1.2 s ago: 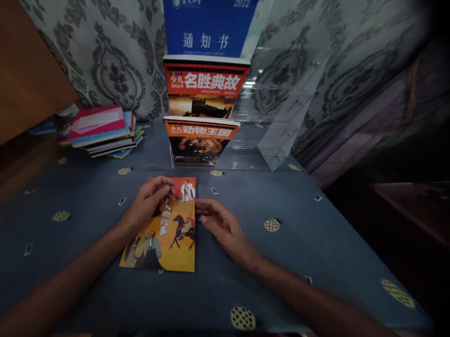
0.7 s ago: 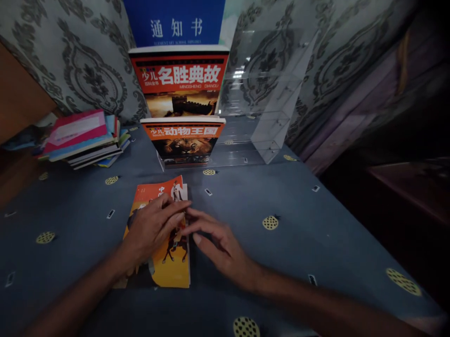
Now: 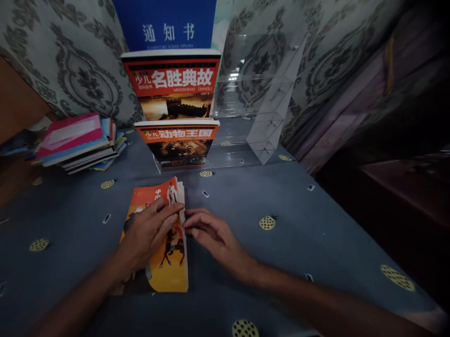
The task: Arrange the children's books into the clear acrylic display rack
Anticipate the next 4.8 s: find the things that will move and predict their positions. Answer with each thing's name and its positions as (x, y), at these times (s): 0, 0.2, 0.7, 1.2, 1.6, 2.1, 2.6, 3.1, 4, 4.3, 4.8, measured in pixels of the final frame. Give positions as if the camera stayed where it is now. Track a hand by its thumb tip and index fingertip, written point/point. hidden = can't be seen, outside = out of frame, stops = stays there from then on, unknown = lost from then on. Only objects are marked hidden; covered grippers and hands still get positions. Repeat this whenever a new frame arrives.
orange illustrated storybook: (155, 235) (155, 235) (154, 236) (155, 236) (152, 233) (151, 234) (151, 235) (149, 238) (160, 227) (174, 207) (179, 179)
left hand: (174, 213)/(187, 206) (174, 215)/(186, 208) (175, 216)/(180, 220) (173, 216)/(181, 214) (177, 253)/(191, 243) (167, 298)/(190, 289) (129, 232)/(130, 211) (123, 222)/(122, 202) (143, 211)/(145, 204) (158, 191)/(160, 183) (161, 164)/(161, 156)
right hand: (189, 229)/(183, 231) (188, 231)/(183, 232) (181, 213)/(167, 206) (175, 192)/(167, 187) (174, 192)/(166, 188) (173, 198)/(168, 186) (160, 303)/(161, 232) (164, 299)/(159, 248) (178, 230)/(186, 192) (193, 203)/(192, 188) (199, 173)/(200, 165)

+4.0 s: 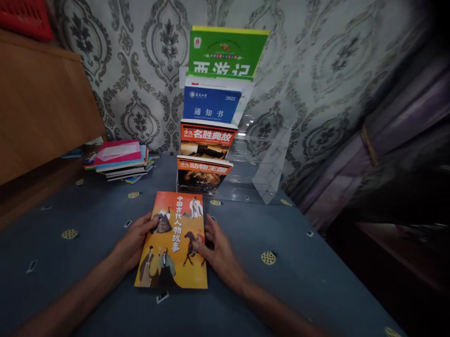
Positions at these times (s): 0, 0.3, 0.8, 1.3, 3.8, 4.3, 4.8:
orange illustrated storybook: (175, 237) (190, 221) (198, 199) (205, 162) (205, 167) (202, 173) (201, 175)
left hand: (164, 220)/(167, 215) (180, 206)/(182, 200) (188, 185)/(188, 179) (193, 154)/(193, 148) (187, 169)/(182, 165) stops
right hand: (192, 241)/(200, 213) (208, 220)/(206, 210) (216, 197)/(215, 192) (222, 167)/(225, 159) (215, 174)/(215, 173) (214, 173)/(216, 175) (217, 175)/(221, 175)

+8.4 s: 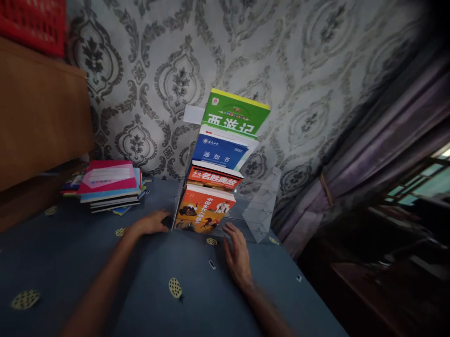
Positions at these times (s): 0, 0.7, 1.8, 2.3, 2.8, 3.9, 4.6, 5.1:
left hand: (165, 229)/(172, 218) (161, 221)/(164, 225) (148, 224)/(154, 219) (128, 186)/(117, 181) unknown
right hand: (224, 239)/(221, 229) (195, 277)/(190, 274) (194, 274)/(187, 273) (195, 273)/(190, 272) stops

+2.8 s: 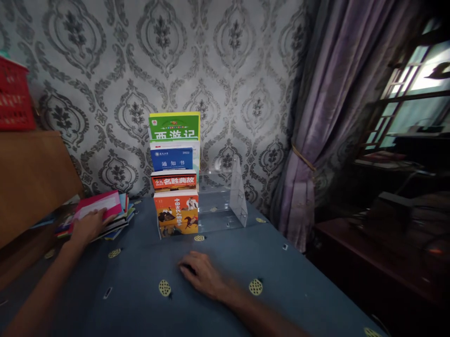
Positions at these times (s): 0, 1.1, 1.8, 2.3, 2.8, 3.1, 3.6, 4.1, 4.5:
pink picture puzzle book: hidden (96, 211) (96, 206) (101, 213) (99, 208) (103, 211) (102, 215) (95, 242) (98, 272)

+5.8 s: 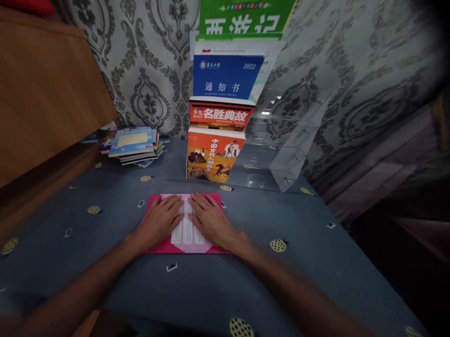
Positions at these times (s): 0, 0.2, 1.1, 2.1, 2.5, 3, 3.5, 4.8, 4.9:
pink picture puzzle book: (186, 222) (188, 222) (182, 224) (184, 222) (183, 222) (185, 220) (195, 228) (201, 230) (196, 228)
left hand: (182, 214)/(185, 203) (177, 210)/(181, 200) (158, 204)/(160, 194) (161, 209)/(164, 200) (193, 257)/(198, 232) (190, 248)/(203, 238) (197, 261)/(208, 254) (204, 269)/(213, 259) (208, 265)/(218, 252)
right hand: (190, 215)/(186, 200) (192, 214)/(196, 197) (195, 218)/(198, 201) (200, 211)/(203, 196) (208, 202)/(204, 195) (214, 195)/(206, 199) (192, 218)/(185, 215) (226, 227)/(220, 214) (229, 223)/(222, 212)

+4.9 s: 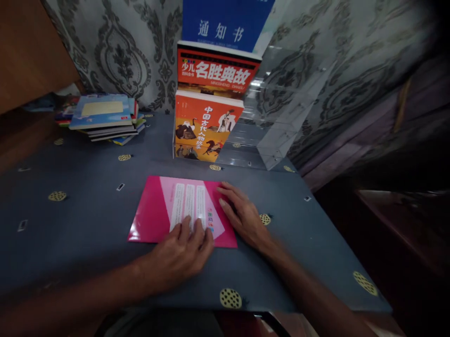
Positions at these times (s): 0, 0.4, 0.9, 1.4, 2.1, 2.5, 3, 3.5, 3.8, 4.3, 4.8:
pink picture puzzle book: (185, 209) (177, 214) (173, 216) (175, 207) (177, 210) (175, 210) (178, 216) (176, 211) (175, 210) (147, 187) (180, 206)
left hand: (199, 243)/(209, 230) (196, 206)/(195, 205) (183, 190)/(186, 184) (197, 234)/(200, 215) (196, 246)/(199, 228) (194, 243)/(195, 226) (181, 243)/(195, 233) (187, 241)/(210, 228) (167, 239)/(206, 220) (126, 188)/(128, 150) (146, 197)/(144, 176)
right hand: (220, 202)/(213, 190) (214, 201)/(201, 189) (193, 199)/(192, 181) (207, 200)/(202, 185) (190, 195)/(187, 179) (214, 208)/(210, 189) (202, 270)/(187, 248) (217, 233)/(205, 212) (218, 210)/(211, 196) (205, 185)/(200, 163) (205, 201)/(196, 186)

